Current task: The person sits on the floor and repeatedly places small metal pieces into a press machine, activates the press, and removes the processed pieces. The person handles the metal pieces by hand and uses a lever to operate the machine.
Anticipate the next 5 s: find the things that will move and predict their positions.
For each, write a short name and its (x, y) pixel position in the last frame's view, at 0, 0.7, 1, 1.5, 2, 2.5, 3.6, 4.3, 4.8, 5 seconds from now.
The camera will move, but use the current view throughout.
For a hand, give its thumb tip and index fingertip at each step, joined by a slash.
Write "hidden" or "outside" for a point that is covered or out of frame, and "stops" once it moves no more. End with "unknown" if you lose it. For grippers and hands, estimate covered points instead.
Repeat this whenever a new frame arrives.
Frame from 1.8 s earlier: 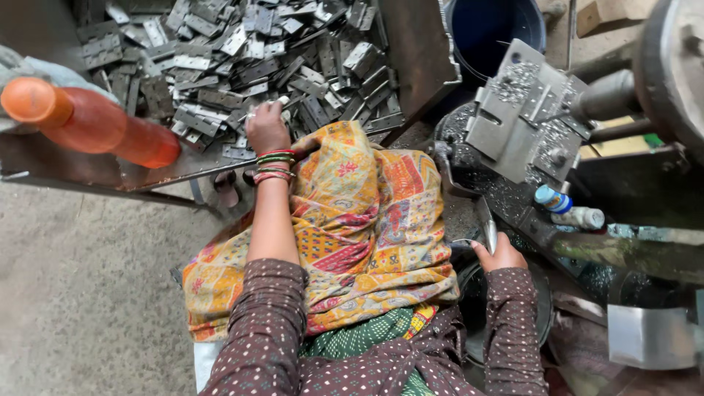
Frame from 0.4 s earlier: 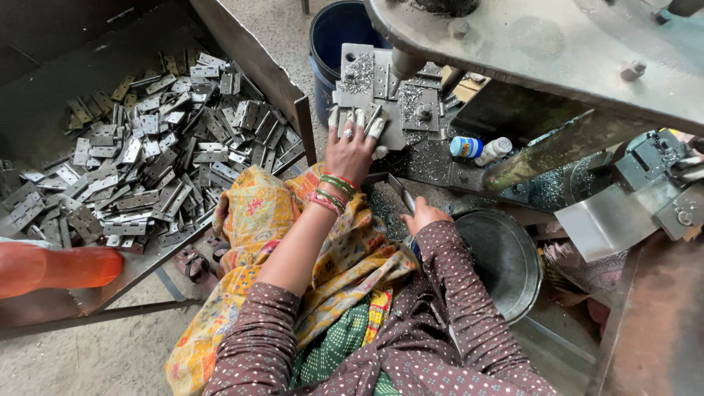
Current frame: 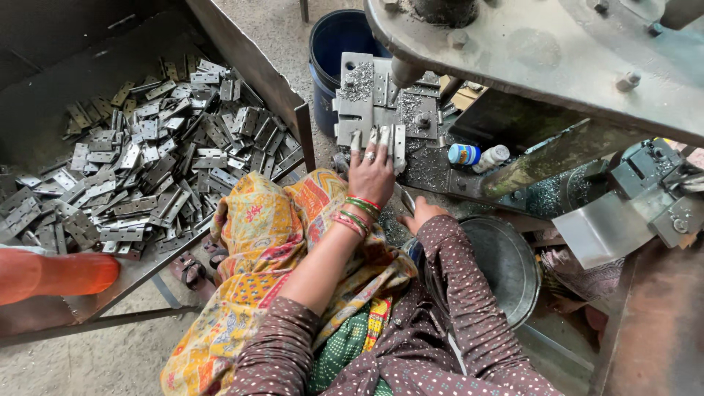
metal press lever: (406, 200) (395, 217) (400, 206) (397, 203) (394, 200) (392, 203) (389, 214) (395, 203) (398, 208) (402, 206)
steel hinge: (384, 88) (375, 80) (374, 72) (375, 57) hidden hidden hidden hidden hidden hidden
steel hinge: (392, 147) (375, 112) (373, 101) (375, 89) (373, 76) hidden hidden hidden hidden hidden
steel hinge: hidden hidden hidden hidden hidden (363, 123) (369, 109) (371, 91) stops
left hand: (388, 166)/(385, 155) (376, 138)/(375, 131) (378, 126)/(376, 123) (373, 119)/(374, 124) (371, 130)/(368, 136) (373, 139)/(375, 130) (373, 134)/(371, 131) (371, 120)/(370, 121) (316, 148)/(315, 127) (200, 179)/(178, 167)
right hand: (400, 219)/(422, 208) (392, 232)/(407, 224) (395, 225)/(413, 221) (392, 224)/(413, 219) (387, 219)/(407, 215) (383, 221)/(403, 216) (384, 232)/(401, 219) (388, 223)/(409, 217) (391, 225)/(408, 215) (395, 227)/(416, 221)

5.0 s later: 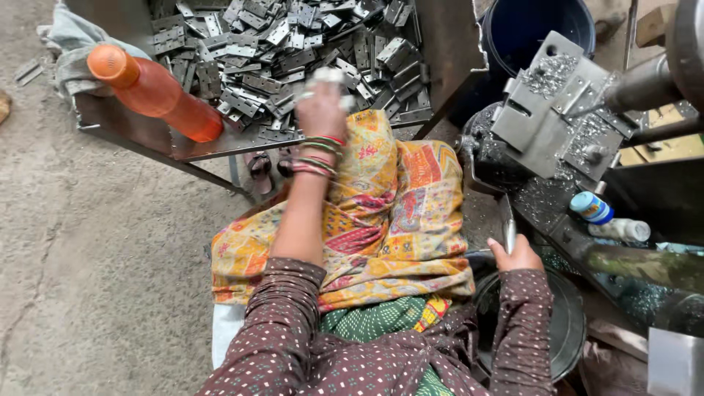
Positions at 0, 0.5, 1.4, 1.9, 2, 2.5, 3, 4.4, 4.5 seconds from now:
metal press lever: (508, 225) (505, 231) (490, 231) (497, 227) (495, 227) stops
steel hinge: (572, 97) (572, 97) (572, 97) (572, 97) (572, 97) (572, 88) (577, 81) hidden hidden
steel hinge: hidden (270, 109) (503, 124) (537, 126) (538, 126) (539, 119) (543, 114) hidden hidden
left hand: (346, 94)/(335, 72) (279, 106)/(280, 100) (494, 153)/(488, 136) (523, 151)/(524, 142) (526, 149)/(527, 138) (525, 146)/(523, 143) (521, 143)/(517, 145) (510, 156)/(515, 132) (507, 171)/(506, 145)
right hand: (489, 241)/(512, 247) (487, 246)/(507, 255) (473, 241)/(496, 246) (480, 237)/(506, 244) (478, 239)/(502, 244) (474, 243)/(495, 249) (472, 240)/(496, 243) stops

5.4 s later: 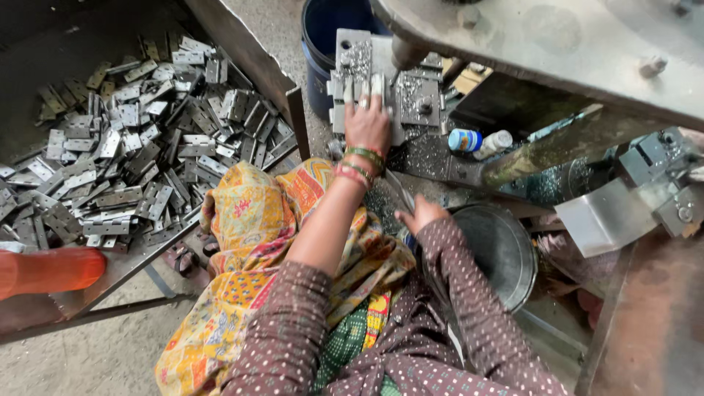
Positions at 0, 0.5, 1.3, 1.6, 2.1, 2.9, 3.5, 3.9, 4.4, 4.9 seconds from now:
metal press lever: (404, 196) (402, 196) (399, 210) (402, 196) (408, 199) (416, 189) (409, 198) (406, 191) (400, 206) (398, 205)
steel hinge: (380, 90) (378, 83) (378, 71) (377, 71) (383, 69) (383, 69) (383, 69) (383, 69) (382, 60) (382, 58)
steel hinge: hidden hidden hidden hidden hidden (154, 198) (334, 86) (380, 116) (379, 95) (379, 93)
left hand: (382, 117)/(379, 111) (383, 120)/(379, 118) (378, 107)/(377, 110) (379, 108)/(377, 109) (350, 123)/(351, 112) (165, 200)/(155, 190) (328, 107)/(325, 87) (386, 146)/(382, 139) (384, 122)/(383, 118) (383, 124)/(380, 120)
right hand: (398, 218)/(418, 210) (397, 217)/(417, 210) (391, 226)/(406, 221) (396, 216)/(415, 211) (400, 216)/(421, 215) (410, 209)/(429, 210) (401, 214)/(421, 210) (398, 210)/(422, 201) (394, 223)/(411, 217) (389, 222)/(405, 214)

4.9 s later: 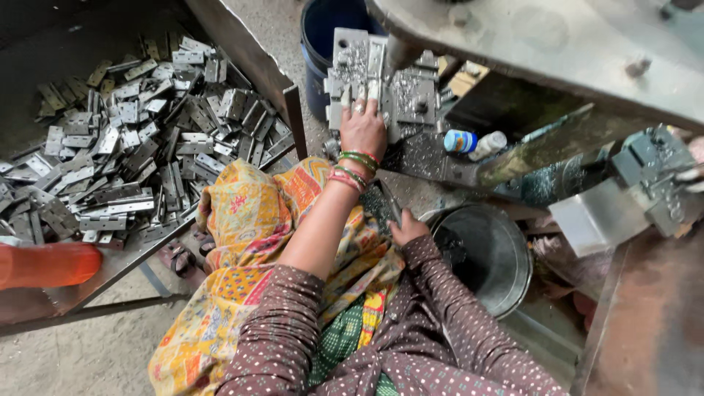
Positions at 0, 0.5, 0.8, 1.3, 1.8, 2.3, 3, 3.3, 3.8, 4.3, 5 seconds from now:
metal press lever: (393, 206) (392, 205) (399, 195) (399, 193) (398, 195) (399, 196) (399, 201) (392, 206) (393, 206) (412, 184) (409, 193)
steel hinge: (376, 59) (377, 47) (377, 40) hidden hidden hidden hidden hidden hidden hidden hidden
steel hinge: (374, 95) (376, 83) (375, 74) hidden hidden hidden hidden hidden hidden hidden hidden
steel hinge: hidden hidden hidden hidden (372, 101) (377, 121) (377, 92) (377, 82) (379, 69) (383, 73) (383, 73)
steel hinge: hidden hidden hidden hidden hidden hidden hidden hidden hidden (178, 140) (215, 74)
left hand: (377, 124)/(374, 121) (378, 108)/(376, 102) (377, 105)/(376, 106) (376, 126)/(374, 129) (385, 118)/(387, 110) (381, 145)/(377, 130) (377, 118)/(377, 116) (379, 115)/(378, 114) (380, 104)/(379, 106) (209, 150)/(191, 130) (219, 109)/(206, 89)
right hand: (384, 222)/(400, 215) (389, 222)/(404, 213) (395, 217)/(414, 210) (392, 212)/(412, 210) (388, 212)/(409, 205) (388, 212)/(410, 203) (393, 216)/(413, 209) (388, 223)/(404, 214) (389, 220)/(402, 210) (411, 205)/(433, 195) (404, 212)/(425, 203)

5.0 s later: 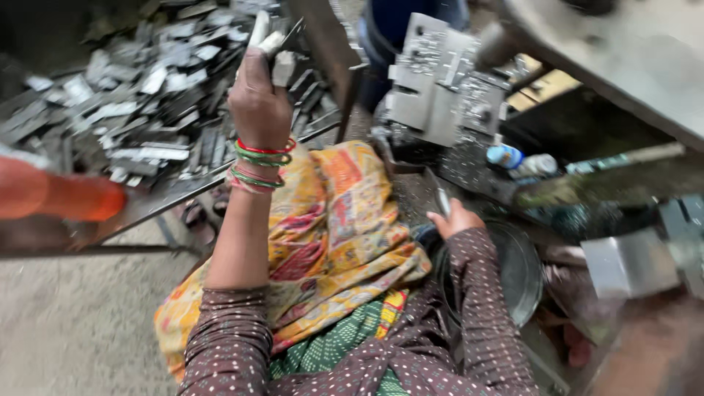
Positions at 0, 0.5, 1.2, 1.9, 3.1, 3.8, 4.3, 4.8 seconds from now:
metal press lever: (441, 197) (459, 203) (475, 225) stops
steel hinge: (283, 37) (403, 93) (449, 182) (448, 195) (436, 179) (435, 179) (454, 173) (425, 146)
left hand: (278, 75)/(271, 51) (399, 138)/(410, 109) (434, 190)/(437, 164) (427, 207)/(430, 196) (414, 192)/(419, 173) (412, 189)/(411, 179) (424, 189)/(419, 168) (406, 161)/(422, 145)
right hand: (429, 214)/(451, 210) (418, 213)/(441, 209) (451, 199)/(455, 193) (453, 201)/(461, 208) (434, 186)/(450, 184) (431, 184)/(451, 186) (455, 174)/(460, 175) (443, 195)/(468, 181)

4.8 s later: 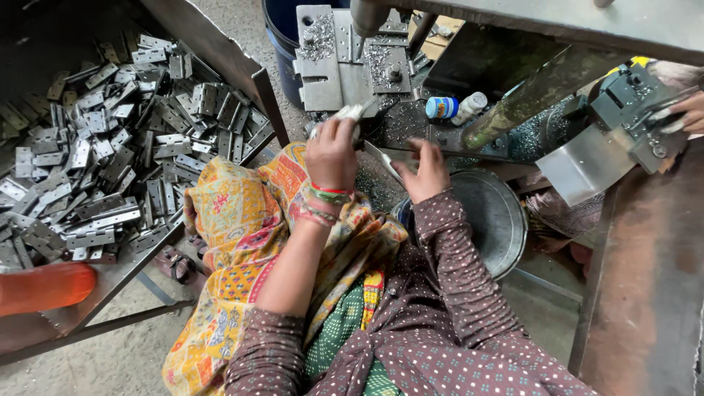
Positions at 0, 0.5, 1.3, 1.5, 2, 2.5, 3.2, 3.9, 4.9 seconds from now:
steel hinge: (350, 43) (350, 43) (345, 28) stops
steel hinge: (354, 123) (354, 104) (347, 69) (347, 67) (347, 64) (345, 59) stops
left hand: (343, 144)/(350, 123) (359, 129)/(354, 112) (355, 95)/(352, 86) (352, 89)/(350, 81) (351, 92)/(350, 88) (352, 85)/(351, 83) (354, 77)/(349, 76) (352, 83)/(349, 84) (351, 80)/(345, 79)
right hand: (395, 165)/(413, 143) (386, 196)/(407, 179) (384, 190)/(408, 178) (385, 187)/(407, 178) (381, 200)/(396, 191) (379, 199)/(395, 192) (384, 195)/(401, 191) (384, 189)/(403, 184) (382, 189)/(403, 186)

